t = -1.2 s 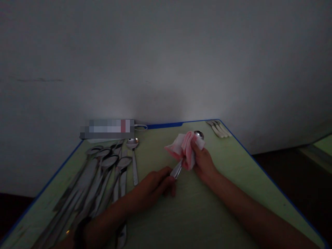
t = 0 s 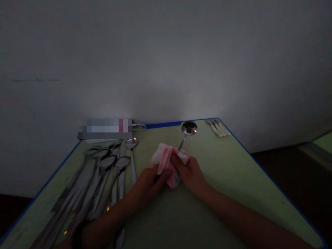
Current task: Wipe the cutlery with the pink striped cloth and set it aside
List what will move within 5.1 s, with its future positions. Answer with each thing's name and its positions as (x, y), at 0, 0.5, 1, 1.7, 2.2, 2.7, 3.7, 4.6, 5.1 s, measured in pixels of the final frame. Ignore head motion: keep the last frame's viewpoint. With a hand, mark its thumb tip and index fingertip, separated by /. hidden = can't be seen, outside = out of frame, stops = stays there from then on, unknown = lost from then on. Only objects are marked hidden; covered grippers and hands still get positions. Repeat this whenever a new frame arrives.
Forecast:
pink striped cloth: (167, 162) (180, 150) (186, 147) (180, 154) (177, 155) (178, 160) stops
long steel spoon: (179, 148) (175, 165) (176, 157) (172, 164) stops
left hand: (171, 173)/(166, 184) (171, 181)/(164, 193) (165, 169)/(170, 172) (166, 169)/(168, 178) (167, 170)/(170, 176) (169, 174)/(174, 171) (170, 174)/(172, 176) (169, 177)/(171, 177) (170, 177)/(172, 176)
right hand: (174, 157)/(170, 161) (192, 141)/(186, 143) (190, 147)/(188, 139) (189, 145)/(189, 156) (183, 151)/(182, 150) (183, 155)/(182, 151) (181, 156)/(179, 153) stops

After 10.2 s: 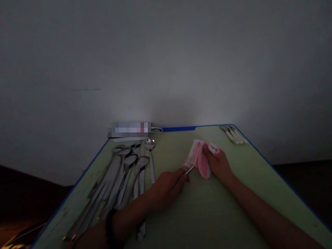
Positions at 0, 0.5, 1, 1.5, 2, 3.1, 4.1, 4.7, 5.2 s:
pink striped cloth: (200, 156) (192, 158) (186, 144) stops
long steel spoon: (191, 168) (186, 170) (184, 166) (182, 162) stops
right hand: (204, 148)/(200, 150) (200, 152)/(195, 155) (194, 136)/(188, 138) (191, 138)/(187, 139) (191, 137)/(187, 138) (190, 137)/(186, 139) (190, 138)/(187, 139) (189, 144)/(188, 142) (189, 144)/(188, 142)

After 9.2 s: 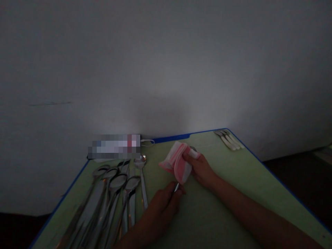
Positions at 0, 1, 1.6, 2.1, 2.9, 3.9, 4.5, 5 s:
left hand: (180, 191)/(183, 196) (181, 193)/(184, 184) (180, 191)/(183, 193) (181, 193)/(185, 188) (180, 193)/(183, 197) (176, 185)/(180, 192) (180, 193)/(183, 193) (182, 197)/(187, 205)
right hand: (185, 154)/(183, 155) (190, 151)/(184, 151) (185, 156)/(185, 149) (186, 154)/(186, 153) (191, 148)/(185, 149) (190, 149)/(183, 154) stops

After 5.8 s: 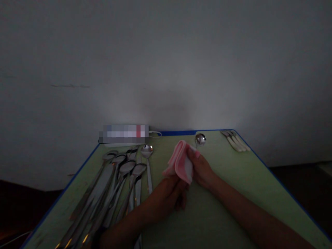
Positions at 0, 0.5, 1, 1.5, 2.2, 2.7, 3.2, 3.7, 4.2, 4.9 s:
pink striped cloth: (179, 161) (180, 160) (178, 162) (185, 154) (181, 158) (188, 153) (187, 153) (189, 156) (187, 158) (190, 157)
long steel spoon: (196, 149) (195, 146) (192, 147) (185, 176) (196, 144) (189, 175) (186, 176) (188, 174) (187, 179) (175, 158)
left hand: (187, 182)/(186, 202) (190, 189)/(186, 202) (183, 185)/(182, 203) (190, 186)/(185, 198) (187, 178)/(182, 198) (190, 191)/(183, 207) (189, 188)/(188, 190) (189, 191)/(191, 196) (188, 189)/(190, 190) (180, 174)/(182, 178)
right hand: (190, 150)/(183, 152) (191, 151)/(185, 158) (179, 170)/(178, 167) (195, 148)/(187, 156) (188, 153)/(187, 164) (196, 145)/(189, 147) (195, 147)/(190, 148) (192, 149)/(190, 148) (194, 149)/(186, 156) (195, 149)/(190, 145)

